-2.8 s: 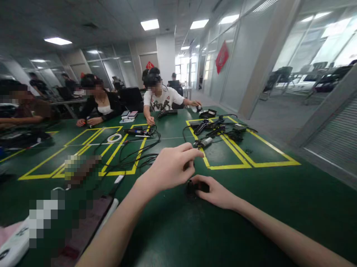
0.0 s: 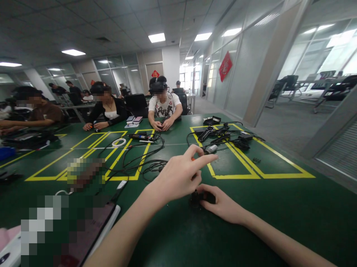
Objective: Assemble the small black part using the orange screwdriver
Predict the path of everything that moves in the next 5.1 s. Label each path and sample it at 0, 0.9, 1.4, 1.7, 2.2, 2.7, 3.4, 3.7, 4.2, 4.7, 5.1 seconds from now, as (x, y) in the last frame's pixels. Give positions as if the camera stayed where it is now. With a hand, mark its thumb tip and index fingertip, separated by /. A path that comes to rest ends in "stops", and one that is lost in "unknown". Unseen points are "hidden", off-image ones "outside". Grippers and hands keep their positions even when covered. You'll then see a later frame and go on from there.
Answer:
orange and black screwdriver: (194, 175) (193, 177) (191, 179) (192, 178) (187, 178) (188, 173) (189, 174) stops
left hand: (195, 170)/(215, 158) (195, 174)/(207, 167) (192, 176)/(207, 167) (195, 175)/(206, 169) (188, 176)/(202, 169) (189, 170)/(204, 163) (189, 172)/(207, 163) (190, 171)/(206, 164) (194, 169)/(209, 159) (195, 174)/(210, 166) (193, 171)/(207, 165)
right hand: (202, 203)/(191, 197) (201, 204)/(191, 197) (202, 204)/(192, 198) (201, 204)/(191, 199) (196, 208)/(190, 198) (194, 207)/(189, 197) (195, 206)/(189, 197) stops

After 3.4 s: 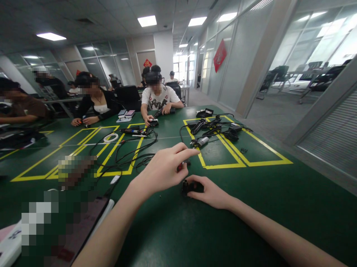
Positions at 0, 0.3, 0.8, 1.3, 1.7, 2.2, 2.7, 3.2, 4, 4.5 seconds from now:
left hand: (181, 165)/(198, 156) (182, 164)/(197, 156) (186, 162)/(200, 152) (186, 166)/(200, 158) (185, 163)/(198, 157) (186, 164)/(198, 158) (185, 162)/(199, 158) (186, 165)/(199, 158) (185, 161)/(197, 157) (188, 162)/(197, 158)

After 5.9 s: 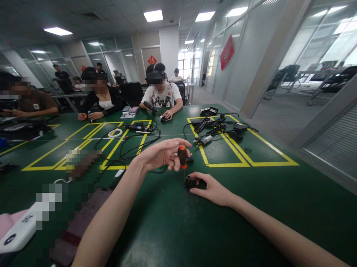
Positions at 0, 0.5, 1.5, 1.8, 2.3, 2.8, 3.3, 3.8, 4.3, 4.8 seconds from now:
left hand: (182, 145)/(189, 147) (199, 156)/(190, 148) (189, 155)/(196, 154) (187, 159)/(196, 156) (193, 157)/(200, 154) (192, 160)/(201, 154) (190, 162)/(202, 154) (193, 163)/(206, 159) (192, 165)/(203, 159) (198, 156)/(197, 157)

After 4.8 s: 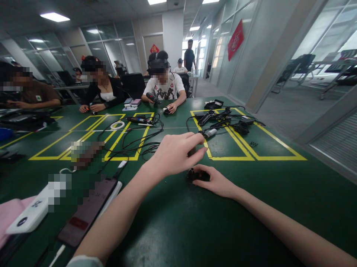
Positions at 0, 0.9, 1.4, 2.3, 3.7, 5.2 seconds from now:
left hand: (202, 148)/(201, 149) (202, 144)/(196, 154) (196, 144)/(184, 152) (206, 140)/(197, 158) (193, 149)/(203, 148) (195, 148)/(204, 146)

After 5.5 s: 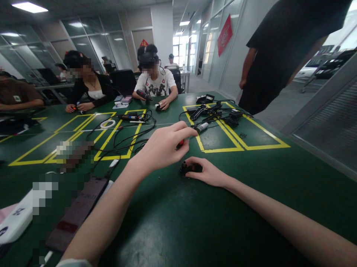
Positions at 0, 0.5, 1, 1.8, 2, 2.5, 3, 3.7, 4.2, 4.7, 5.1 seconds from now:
orange and black screwdriver: (181, 145) (182, 145) (185, 146) (183, 145) (185, 146) (182, 147) (187, 148) (187, 143) (193, 143) (190, 142) (194, 143)
small black part: (191, 169) (190, 169) (189, 171) (189, 170) (189, 170) (188, 167) (183, 169) stops
left hand: (186, 141)/(195, 138) (191, 141)/(198, 139) (198, 145)/(197, 141) (188, 139)/(190, 143) (192, 140)/(190, 147) (194, 131)/(182, 142) (205, 135)/(182, 144) (181, 174)/(183, 167) (185, 177)/(182, 168) stops
right hand: (185, 175)/(182, 168) (185, 175)/(179, 168) (183, 179)/(180, 169) (183, 179)/(181, 169) (183, 176)/(183, 168) (185, 172)/(182, 160) (179, 160)/(183, 158) (183, 158)/(183, 147) (182, 160)/(187, 156) (185, 156)/(185, 148) (184, 159)/(188, 157)

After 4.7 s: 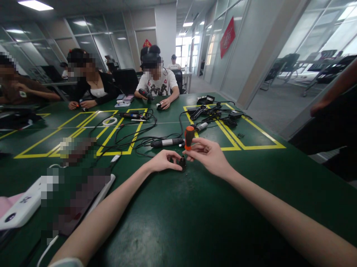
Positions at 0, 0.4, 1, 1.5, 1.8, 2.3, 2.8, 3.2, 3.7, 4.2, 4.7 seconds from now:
right hand: (184, 152)/(184, 145) (182, 155)/(187, 154) (183, 154)/(188, 153) (185, 151)/(184, 144) stops

